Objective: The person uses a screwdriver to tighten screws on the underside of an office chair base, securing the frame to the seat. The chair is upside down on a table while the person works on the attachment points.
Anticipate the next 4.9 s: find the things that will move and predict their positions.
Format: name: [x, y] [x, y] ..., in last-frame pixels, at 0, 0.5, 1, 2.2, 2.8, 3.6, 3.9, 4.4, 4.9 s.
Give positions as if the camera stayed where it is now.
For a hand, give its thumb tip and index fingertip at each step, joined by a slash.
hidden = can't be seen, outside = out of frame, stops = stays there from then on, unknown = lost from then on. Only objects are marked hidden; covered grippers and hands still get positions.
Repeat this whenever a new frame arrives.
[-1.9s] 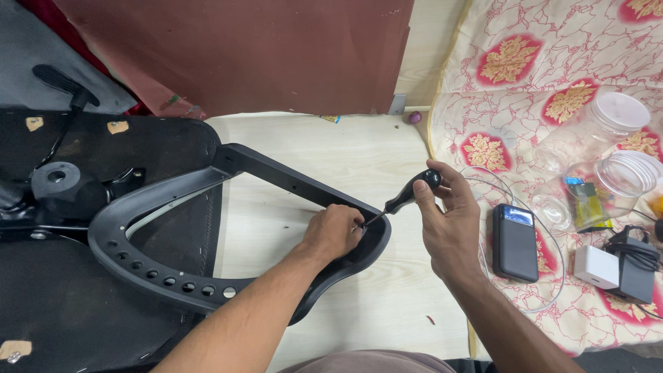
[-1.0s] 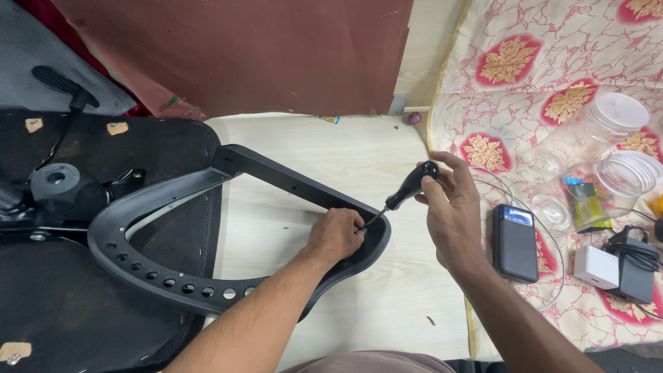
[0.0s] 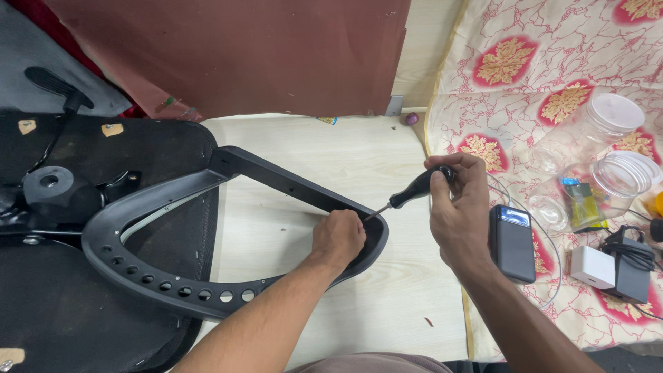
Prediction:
black-handled screwdriver: [410, 192] [415, 194] [415, 196] [306, 230] [273, 242] stops
left hand: [361, 232]/[357, 237] [357, 231]/[354, 235] [359, 221]/[354, 229] [262, 265]/[279, 254] [255, 274]/[269, 266] [256, 276]/[277, 264] [250, 273]/[275, 268] [255, 275]/[275, 270] [253, 278]/[273, 271]
right hand: [436, 174]/[441, 160] [438, 176]/[444, 163] [437, 178]/[443, 166] [324, 210]/[332, 192] [286, 224]/[294, 207] stops

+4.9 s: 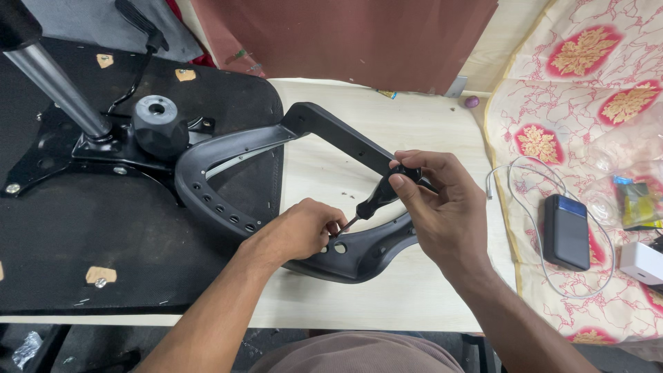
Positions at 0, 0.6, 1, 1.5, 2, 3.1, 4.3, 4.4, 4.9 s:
black-handled screwdriver: [377, 199] [381, 198] [382, 200] [391, 199] [396, 201] [387, 189] [294, 182] [293, 186] [301, 185]
left hand: [324, 238]/[343, 234] [323, 240]/[343, 237] [328, 246]/[343, 239] [322, 241]/[339, 230] [323, 237]/[341, 229] [344, 216]/[354, 205] [245, 218]/[258, 226] [248, 218]/[260, 219] [249, 219]/[261, 217]
right hand: [395, 181]/[404, 166] [403, 178]/[414, 162] [402, 182]/[414, 165] [413, 181]/[424, 165] [417, 183]/[427, 166] [413, 165]/[425, 150] [297, 172]/[297, 121] [295, 177]/[294, 124] [302, 179]/[313, 137]

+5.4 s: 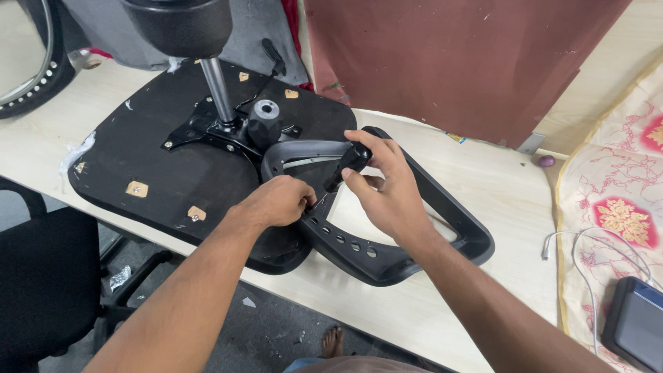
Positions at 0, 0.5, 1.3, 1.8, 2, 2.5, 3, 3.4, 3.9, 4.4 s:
black-handled screwdriver: [340, 174] [342, 169] [320, 174] [321, 171] [316, 170] [312, 171] [311, 174] [316, 174] [324, 174] [359, 182]
left hand: [301, 200]/[310, 204] [312, 208]/[318, 199] [300, 204]/[315, 205] [294, 202]/[314, 207] [291, 202]/[309, 208] [282, 196]/[311, 204] [287, 197]/[314, 207] [287, 200]/[316, 211] [301, 215]/[317, 216] [319, 195]/[337, 200]
right hand: [345, 172]/[346, 133] [357, 156]/[366, 124] [338, 155]/[348, 135] [337, 150]/[352, 129] [326, 152]/[345, 130] [326, 158]/[340, 133] [326, 153]/[340, 133] [332, 152]/[346, 133] [342, 154]/[357, 133] [376, 163]/[396, 144]

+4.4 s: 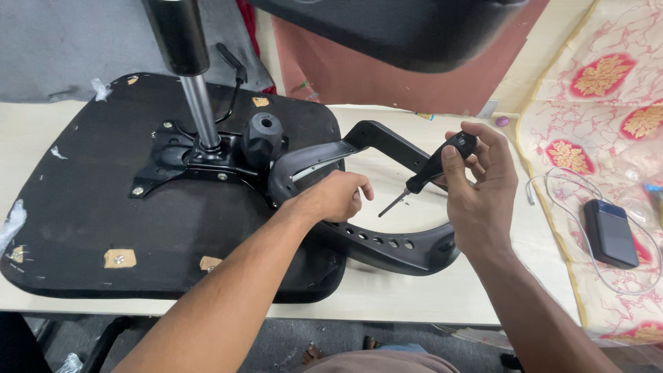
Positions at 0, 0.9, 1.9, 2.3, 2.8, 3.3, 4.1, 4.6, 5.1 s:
black-handled screwdriver: [427, 174] [471, 183] [352, 151] [333, 147] [329, 143] [321, 142] [324, 141] [332, 140] [341, 145]
left hand: [351, 198]/[367, 198] [396, 208]/[401, 204] [291, 187]/[291, 179] [286, 182]/[289, 175] [287, 180]/[292, 175] [285, 176]/[294, 174] [280, 183]/[290, 176] [285, 185]/[296, 181] [296, 183]/[295, 174]
right hand: [446, 151]/[459, 129] [480, 167]/[491, 147] [366, 134]/[379, 113] [349, 127]/[361, 106] [346, 123]/[368, 102] [333, 121]/[340, 94] [343, 129]/[342, 98] [353, 129]/[353, 99] [358, 138]/[360, 109]

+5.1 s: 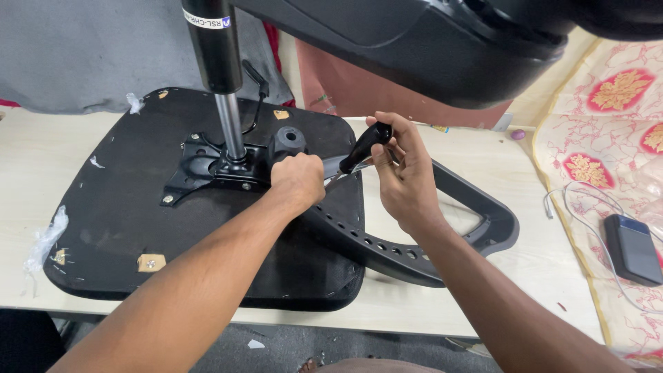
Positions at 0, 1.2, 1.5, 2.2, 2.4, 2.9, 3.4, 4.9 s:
black-handled screwdriver: [356, 154] [462, 182] [465, 184] [396, 192] [370, 204] [294, 228] [266, 230] [231, 250]
left hand: [310, 191]/[310, 182] [408, 219]/[406, 218] [408, 220]/[414, 214] [336, 234]/[333, 221] [304, 250]/[303, 237] [255, 278]/[256, 263] [242, 293]/[245, 270] [265, 264]/[277, 261]
right hand: [373, 147]/[375, 120] [471, 168]/[482, 146] [480, 169]/[491, 149] [420, 177]/[437, 149] [389, 191]/[406, 160] [300, 217]/[322, 173] [271, 220]/[295, 178] [258, 223]/[251, 204]

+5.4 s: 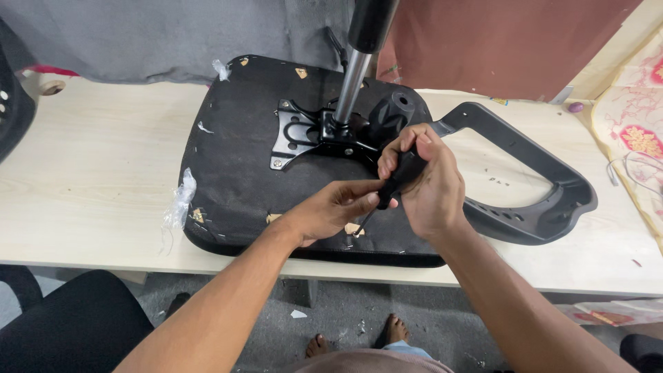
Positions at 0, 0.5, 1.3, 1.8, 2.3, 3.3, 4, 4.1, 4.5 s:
black-handled screwdriver: [392, 186] [395, 185] [398, 181] [399, 180] [401, 177] [399, 180] [394, 187] [393, 181] [390, 181]
left hand: [383, 201]/[395, 193] [383, 200]/[391, 194] [388, 204]/[393, 199] [392, 208]/[394, 206] [394, 205]/[400, 209] [392, 206]/[393, 204] [386, 209]/[382, 205] [387, 204]/[383, 202] [391, 209]/[384, 196]
right hand: [425, 140]/[408, 148] [423, 146]/[409, 153] [428, 148]/[416, 169] [429, 148]/[417, 172] [422, 150]/[411, 150] [413, 126]/[412, 157] [399, 140]/[402, 174] [401, 130]/[400, 165] [412, 119]/[407, 160]

